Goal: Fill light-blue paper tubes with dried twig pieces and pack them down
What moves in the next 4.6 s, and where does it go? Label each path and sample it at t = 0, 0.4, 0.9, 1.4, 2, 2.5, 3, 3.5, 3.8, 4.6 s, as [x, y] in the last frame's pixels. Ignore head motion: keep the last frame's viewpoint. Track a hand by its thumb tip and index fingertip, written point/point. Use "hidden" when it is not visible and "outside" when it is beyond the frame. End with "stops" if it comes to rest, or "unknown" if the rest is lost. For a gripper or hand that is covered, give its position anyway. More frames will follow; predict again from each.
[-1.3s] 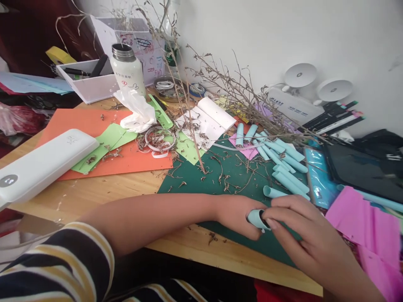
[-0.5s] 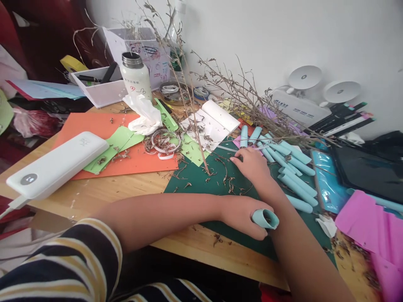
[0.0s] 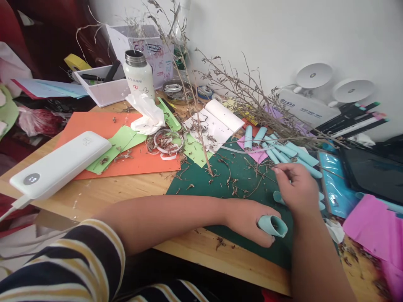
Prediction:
light-blue paper tube: [272, 226] [266, 221] [261, 217] [261, 216] [261, 217] [263, 216] [260, 216] [267, 223] [269, 229] [271, 228]
left hand: [266, 242]/[267, 232] [265, 238]/[267, 232] [263, 236]/[266, 230] [262, 233]/[268, 230] [259, 236]/[265, 228] [260, 235]/[266, 225] [263, 236]/[267, 229] [264, 242]/[269, 234] stops
right hand: [274, 170]/[276, 169] [278, 174]/[266, 172] [279, 177]/[274, 171] [288, 175]/[277, 173] [310, 198]/[302, 195] [285, 226]/[288, 224] [280, 220]/[276, 221] [326, 235]/[280, 215] [250, 167]/[247, 165] [269, 162]/[266, 161]

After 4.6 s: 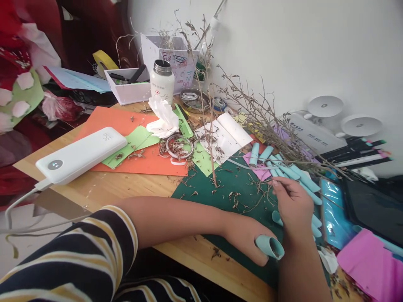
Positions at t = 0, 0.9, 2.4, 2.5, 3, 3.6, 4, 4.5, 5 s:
light-blue paper tube: [269, 247] [267, 245] [258, 183] [257, 186] [256, 193] [258, 197] [258, 196] [254, 198] [244, 191]
thin dried twig piece: hidden hidden [273, 189] [274, 191] [275, 196] [276, 203] [276, 202] [273, 204] hidden
left hand: [261, 262]/[265, 255] [263, 261]/[265, 253] [271, 195]/[260, 190] [270, 196]/[261, 192] [273, 203]/[261, 203] [265, 209]/[258, 209] [266, 210]/[260, 209] [268, 208]/[261, 206] [264, 186]/[261, 177]
right hand: [274, 182]/[271, 180] [280, 187]/[275, 189] [280, 191]/[279, 188] [280, 192]/[280, 189] [273, 204]/[274, 194] [269, 208]/[274, 205] [269, 207]/[276, 203] [282, 210]/[288, 208] [321, 198]/[314, 199]

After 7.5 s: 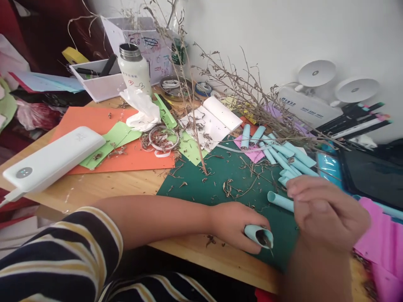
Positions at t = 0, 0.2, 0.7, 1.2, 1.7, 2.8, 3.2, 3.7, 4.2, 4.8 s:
light-blue paper tube: [259, 236] [261, 242] [262, 235] [258, 259] [242, 177] [252, 191] [247, 183] [250, 190] [261, 241] [261, 243]
left hand: [259, 252]/[263, 242] [258, 257]/[261, 247] [256, 247]/[260, 241] [258, 271]/[252, 256] [261, 185]/[253, 183] [272, 209]/[260, 203] [265, 197]/[254, 194] [265, 203]/[254, 198] [268, 265]/[262, 248] [260, 259]/[262, 250]

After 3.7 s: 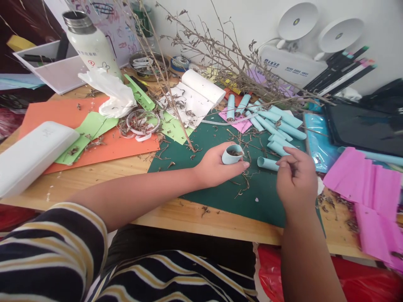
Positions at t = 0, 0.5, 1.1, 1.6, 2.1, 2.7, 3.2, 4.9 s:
light-blue paper tube: [232, 155] [248, 200] [248, 202] [252, 198] [252, 199] [247, 200] stops
left hand: [248, 164]/[238, 162] [256, 218]/[250, 206] [248, 216]/[250, 208] [250, 212]/[250, 202] [249, 213]/[248, 204] [248, 213]/[247, 203] [250, 213]/[245, 202] [253, 212]/[246, 201]
right hand: [283, 163]/[280, 149] [284, 203]/[277, 202] [276, 223]/[247, 206] [221, 131]/[217, 129] [235, 128]/[235, 130] [274, 136]/[273, 145] [278, 136]/[276, 151] [290, 131]/[281, 141]

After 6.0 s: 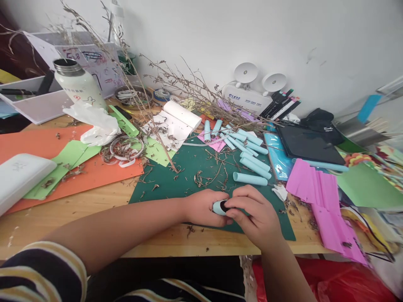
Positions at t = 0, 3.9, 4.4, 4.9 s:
right hand: [231, 207]/[227, 208] [308, 149]/[296, 146] [317, 150]/[310, 146] [270, 220]/[265, 201]

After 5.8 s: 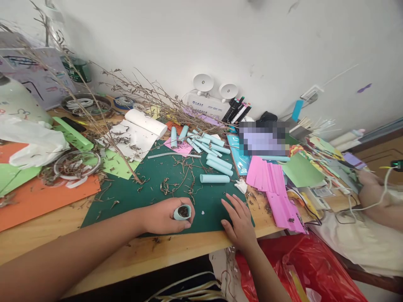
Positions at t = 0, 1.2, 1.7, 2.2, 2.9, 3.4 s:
light-blue paper tube: [183, 212] [181, 215] [182, 214] [180, 213] [171, 204] [171, 186]
small dried twig piece: hidden hidden [251, 186] [237, 169] [187, 175] [182, 183]
left hand: [189, 228]/[186, 221] [182, 231]/[182, 225] [181, 231]/[183, 223] [180, 227]/[183, 219] [183, 206]/[176, 203] [184, 189]/[180, 191]

